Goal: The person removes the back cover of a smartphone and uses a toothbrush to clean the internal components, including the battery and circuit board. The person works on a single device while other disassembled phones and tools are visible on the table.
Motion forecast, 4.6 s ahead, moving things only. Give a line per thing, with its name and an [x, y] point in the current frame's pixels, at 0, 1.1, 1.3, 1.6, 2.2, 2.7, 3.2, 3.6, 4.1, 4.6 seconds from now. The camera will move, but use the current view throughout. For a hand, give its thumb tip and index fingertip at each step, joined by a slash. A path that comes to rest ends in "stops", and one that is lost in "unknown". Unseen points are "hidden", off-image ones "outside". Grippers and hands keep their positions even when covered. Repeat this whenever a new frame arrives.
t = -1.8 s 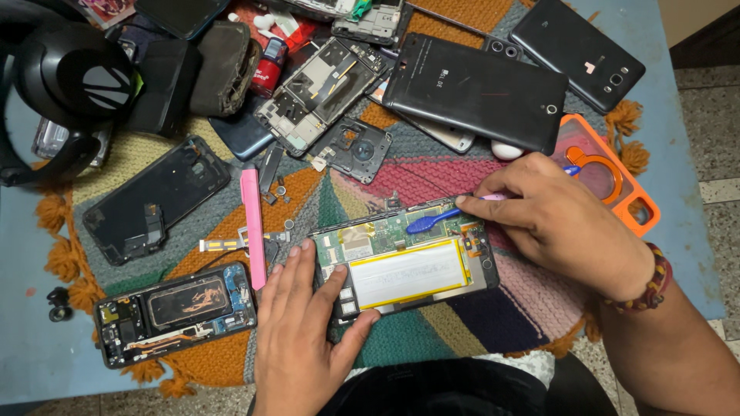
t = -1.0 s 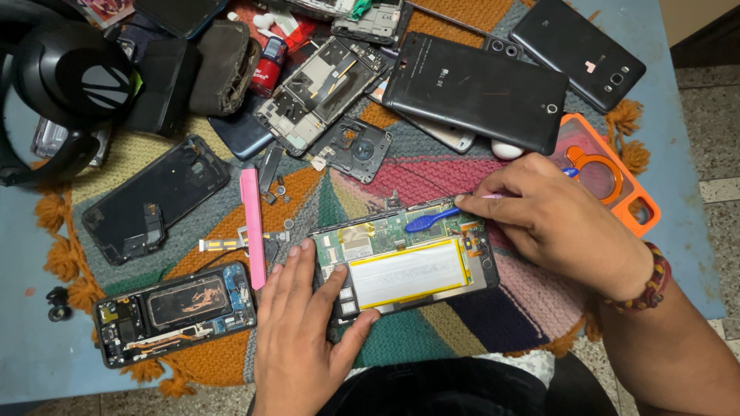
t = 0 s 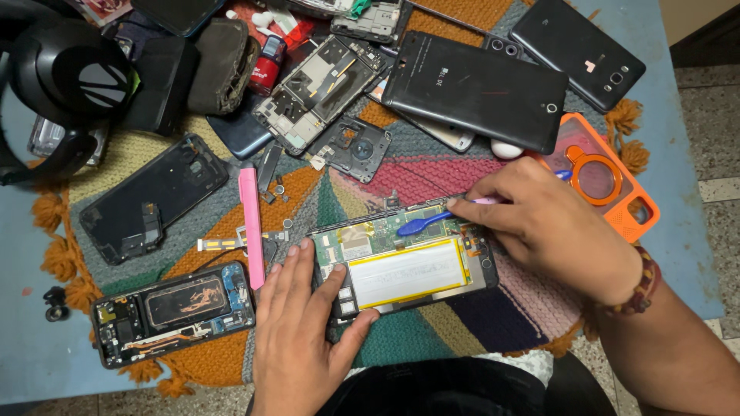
blue and pink toothbrush: [484, 202] [509, 191] [511, 194] [510, 191] [509, 202] [511, 192] [509, 193] [519, 205] [520, 194] [538, 195]
right hand: [493, 228]/[455, 208] [522, 210]/[486, 197] [525, 214]/[486, 200] [525, 210]/[487, 196] [523, 221]/[483, 205] [523, 212]/[487, 198] [520, 212]/[485, 197] [533, 215]/[495, 203] [531, 214]/[498, 196] [531, 213]/[515, 187]

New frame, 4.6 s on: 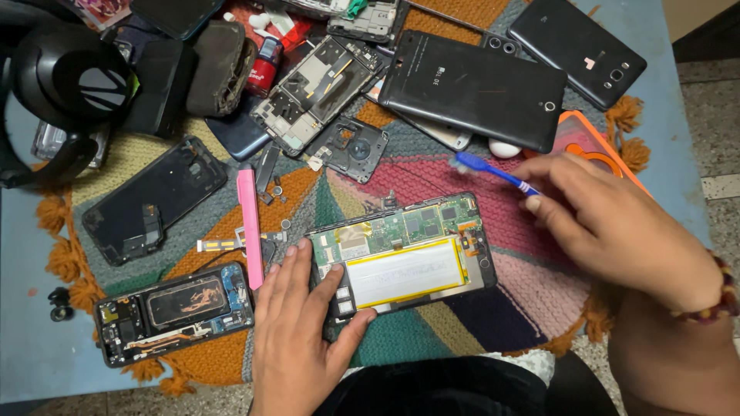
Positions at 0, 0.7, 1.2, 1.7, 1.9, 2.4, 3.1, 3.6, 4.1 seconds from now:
blue and pink toothbrush: [538, 193] [496, 247] [497, 249] [496, 248] [497, 245] [504, 235] [501, 229] stops
right hand: [531, 211]/[514, 185] [504, 262]/[466, 233] [506, 266]/[467, 236] [503, 261]/[466, 233] [500, 261]/[464, 236] [503, 257]/[468, 230] [506, 245]/[469, 219] stops

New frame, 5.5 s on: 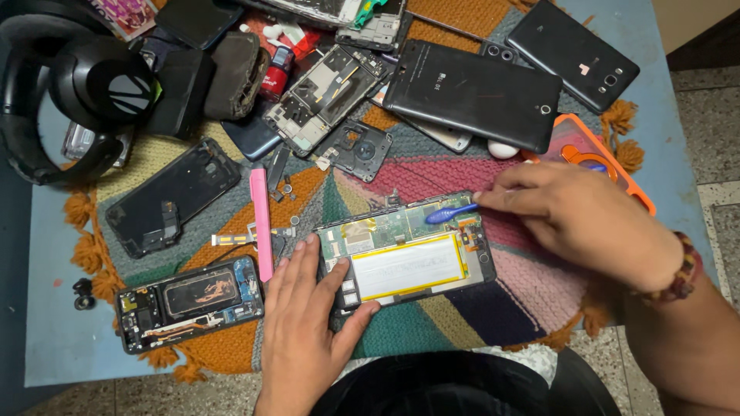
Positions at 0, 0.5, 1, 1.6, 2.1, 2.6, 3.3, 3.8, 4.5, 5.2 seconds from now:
blue and pink toothbrush: [513, 193] [507, 194] [487, 201] [498, 194] [496, 197] [502, 195] [495, 200] stops
right hand: [516, 215]/[478, 202] [511, 217]/[472, 203] [497, 221]/[459, 205] [500, 221]/[466, 201] [497, 223]/[462, 203] [504, 218]/[468, 201] [495, 224]/[463, 203] stops

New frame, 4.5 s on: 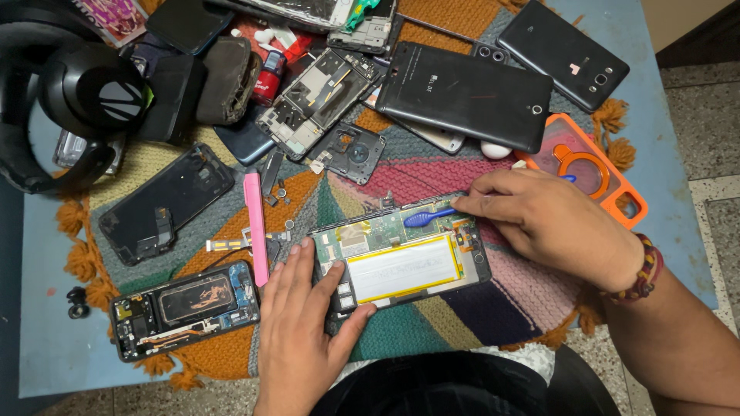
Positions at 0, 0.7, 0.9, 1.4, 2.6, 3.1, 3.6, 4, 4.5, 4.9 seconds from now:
blue and pink toothbrush: [490, 200] [490, 200] [491, 200] [491, 200] [502, 194] [502, 194] [501, 192] [505, 192] [498, 193] [540, 181]
right hand: [489, 225]/[459, 204] [491, 224]/[458, 203] [491, 224]/[458, 203] [491, 224]/[458, 204] [507, 214]/[470, 196] [503, 214]/[465, 197] [506, 214]/[465, 199] [511, 212]/[473, 196] [509, 215]/[469, 197] [549, 201]/[510, 183]

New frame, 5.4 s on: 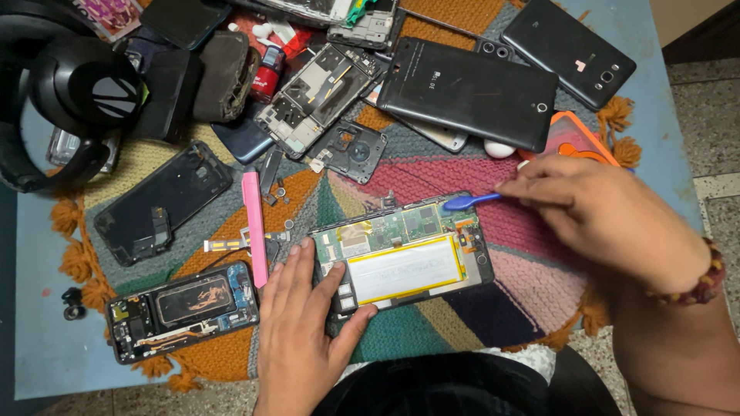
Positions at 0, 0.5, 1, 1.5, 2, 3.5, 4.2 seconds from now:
blue and pink toothbrush: [533, 187] [516, 190] [512, 193] [508, 195] [507, 196] [565, 183] [587, 173]
right hand: [537, 209]/[500, 193] [518, 211]/[482, 194] [514, 213]/[477, 194] [512, 217]/[472, 197] [510, 218]/[472, 198] [529, 209]/[549, 176] [547, 199]/[550, 163]

